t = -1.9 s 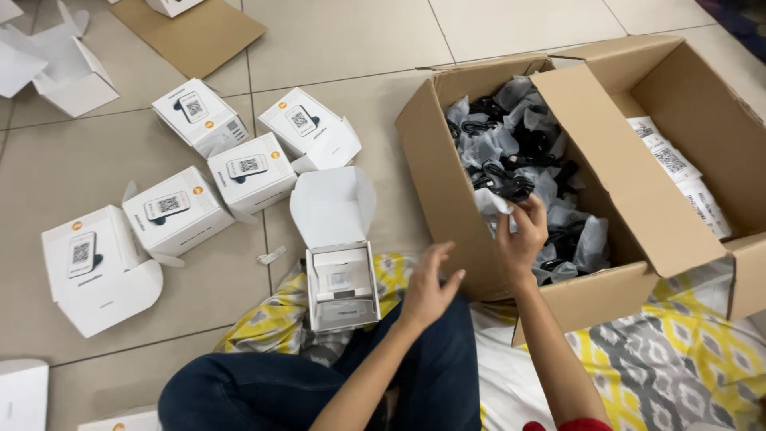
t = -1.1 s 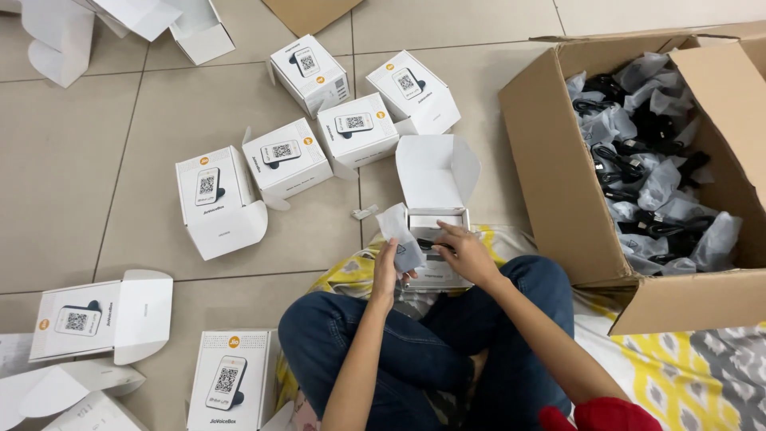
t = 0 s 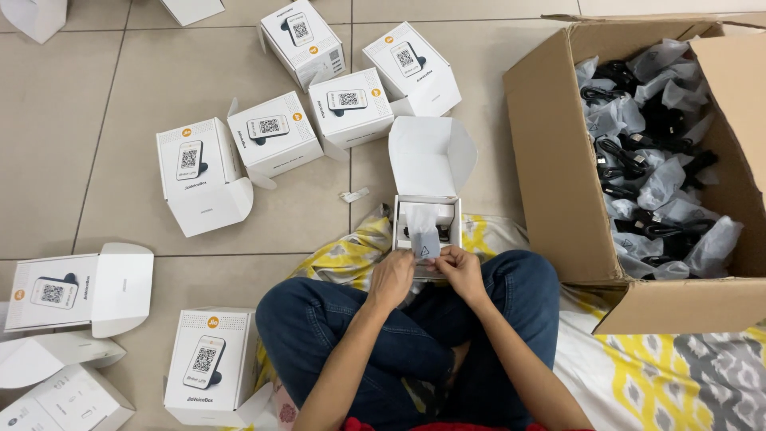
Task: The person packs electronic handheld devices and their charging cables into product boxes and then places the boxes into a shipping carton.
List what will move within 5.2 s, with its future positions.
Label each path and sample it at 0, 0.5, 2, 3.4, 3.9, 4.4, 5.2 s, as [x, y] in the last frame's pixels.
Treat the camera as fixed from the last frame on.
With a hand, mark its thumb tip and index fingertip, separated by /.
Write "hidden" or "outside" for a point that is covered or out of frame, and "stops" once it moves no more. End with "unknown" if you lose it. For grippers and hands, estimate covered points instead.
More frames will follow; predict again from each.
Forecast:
left hand: [413, 262]/[410, 262] [418, 259]/[404, 224] [421, 247]/[423, 221] [424, 243]/[420, 220] [419, 237]/[415, 217] [431, 246]/[428, 246] [426, 259]/[433, 236]
right hand: [437, 258]/[434, 258] [435, 266]/[438, 262] [434, 264]/[438, 247] [434, 261]/[440, 245] [435, 261]/[438, 243] [436, 260]/[465, 223] [440, 256]/[458, 222]

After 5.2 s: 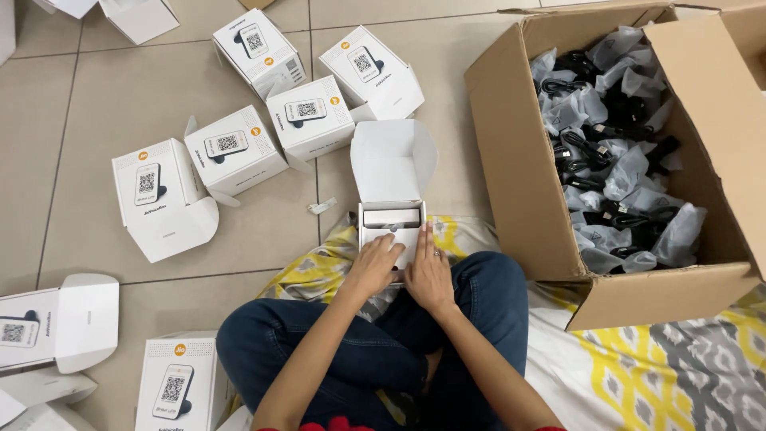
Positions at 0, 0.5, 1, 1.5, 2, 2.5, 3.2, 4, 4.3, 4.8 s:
white product box with QR device picture: [391, 237] [391, 235] [390, 235] [392, 234] [410, 236] [405, 238] [393, 230] [393, 224] stops
left hand: [396, 269]/[401, 245] [386, 245]/[392, 217] [397, 238]/[383, 216] [389, 210]/[358, 184] [393, 261]/[382, 244] [382, 254]/[379, 252] [395, 287]/[387, 280] [396, 260]/[363, 243] [398, 263]/[358, 248] [394, 269]/[365, 241]
right hand: [410, 265]/[424, 230] [410, 268]/[422, 230] [410, 267]/[425, 226] [411, 262]/[426, 226] [430, 244]/[436, 238] [432, 249]/[435, 244] [448, 283]/[439, 276] [407, 241]/[423, 240] [399, 257]/[424, 239] [402, 260]/[414, 241]

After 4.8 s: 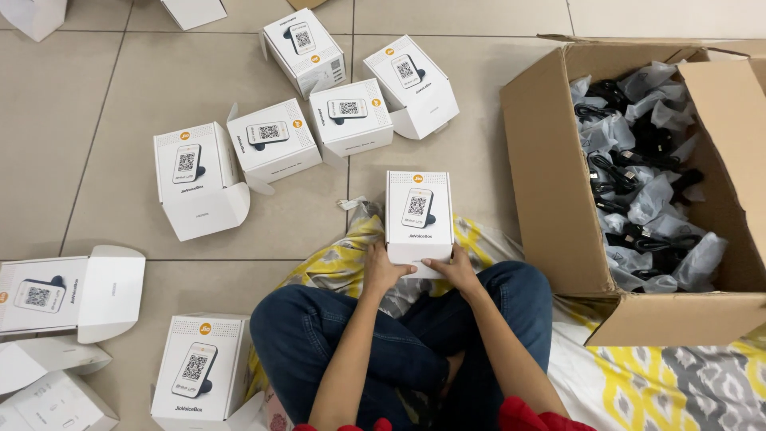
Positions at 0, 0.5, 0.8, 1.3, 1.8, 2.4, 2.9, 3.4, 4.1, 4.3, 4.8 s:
white product box with QR device picture: [419, 223] [416, 221] [416, 220] [418, 219] [435, 223] outside outside outside hidden hidden hidden
white product box with QR device picture: [197, 178] [197, 178] [197, 178] [197, 178] [197, 178] [197, 178] [197, 178] [197, 178] [238, 240] [243, 227] [230, 234]
left hand: [415, 270]/[387, 240] [404, 265]/[377, 244] [393, 266]/[376, 235] [419, 263]/[377, 239] [415, 260]/[401, 244] outside outside outside [306, 222]/[259, 223] [282, 217]/[261, 261] [273, 218]/[285, 243]
right hand: [424, 262]/[436, 245] [424, 260]/[446, 250] [428, 265]/[442, 252] [439, 241]/[445, 249] [460, 257]/[467, 245] outside outside outside [345, 285]/[345, 268] [330, 279]/[331, 265] [348, 272]/[345, 265]

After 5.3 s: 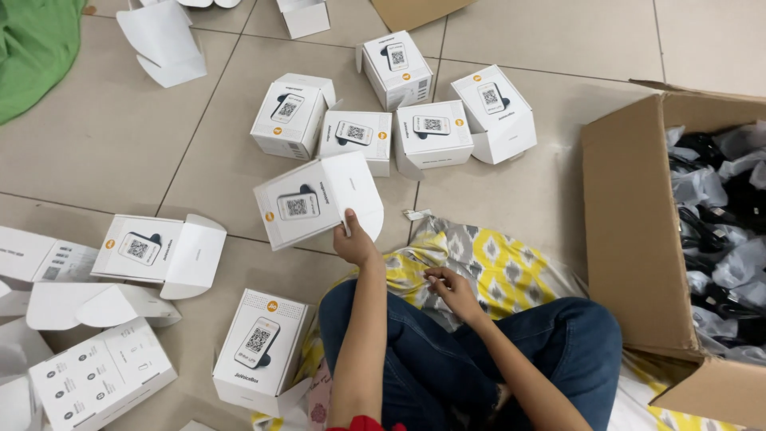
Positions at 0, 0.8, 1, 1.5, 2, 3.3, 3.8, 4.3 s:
white product box with QR device picture: [314, 201] [500, 265] [497, 258] [504, 263] [484, 259] [484, 258] [501, 258] [496, 254]
left hand: [348, 211]/[354, 216] [472, 283]/[447, 284] [470, 276]/[450, 290] [427, 215]/[484, 211] [485, 267]/[479, 231] [481, 282]/[477, 279] [536, 285]/[529, 265] [699, 354]/[705, 329]
right hand: [432, 278]/[427, 271] [470, 314]/[474, 298] [468, 310]/[478, 291] [466, 315]/[478, 281] [469, 309]/[478, 289] [473, 305]/[478, 297] [511, 305]/[513, 288] [703, 292]/[722, 285]

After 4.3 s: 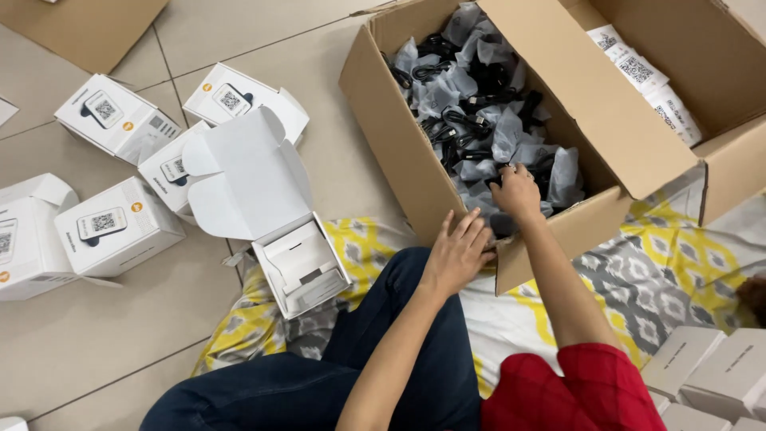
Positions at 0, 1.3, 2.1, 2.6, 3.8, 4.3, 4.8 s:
coiled black charging cable: hidden [489, 149] [330, 297] [278, 280] [266, 293] stops
power adapter in translucent bag: hidden hidden [343, 271] [353, 284] [329, 293] [306, 268] [314, 259]
left hand: [495, 254]/[490, 230] [484, 262]/[490, 224] [344, 308]/[340, 306] [293, 282]/[285, 273] [326, 300]/[338, 286] [318, 274]/[286, 256] [316, 271]/[305, 244]
right hand: [495, 184]/[504, 170] [475, 153]/[497, 140] [342, 286]/[358, 252] [357, 262]/[354, 257] [334, 303]/[335, 292] [326, 300]/[336, 264] [325, 301]/[331, 265]

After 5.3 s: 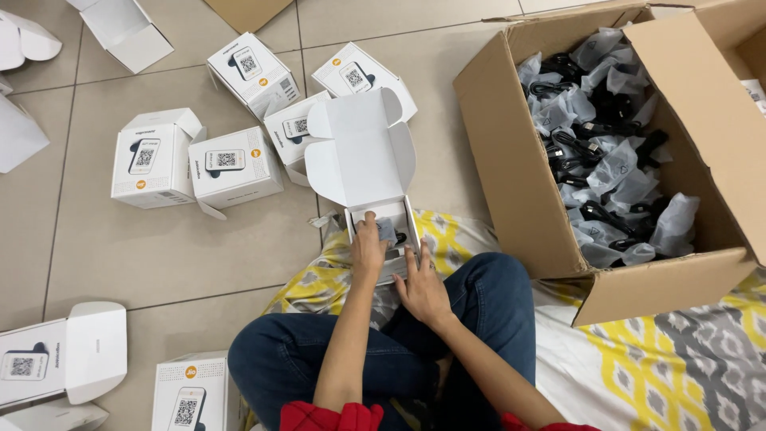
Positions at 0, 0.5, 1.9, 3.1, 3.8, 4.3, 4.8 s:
white product box with QR device picture: [383, 236] [384, 232] [383, 235] [384, 235] [404, 229] [397, 236] [396, 230]
left hand: [387, 242]/[372, 217] [400, 261]/[392, 254] [395, 257]/[388, 215] [367, 212]/[343, 189] [409, 264]/[380, 238] [398, 260]/[385, 251] [388, 257]/[383, 241]
right hand: [395, 276]/[410, 245] [396, 274]/[430, 236] [394, 275]/[423, 235] [391, 273]/[422, 234] [427, 231]/[456, 215] [429, 237]/[438, 239] [432, 242]/[432, 237]

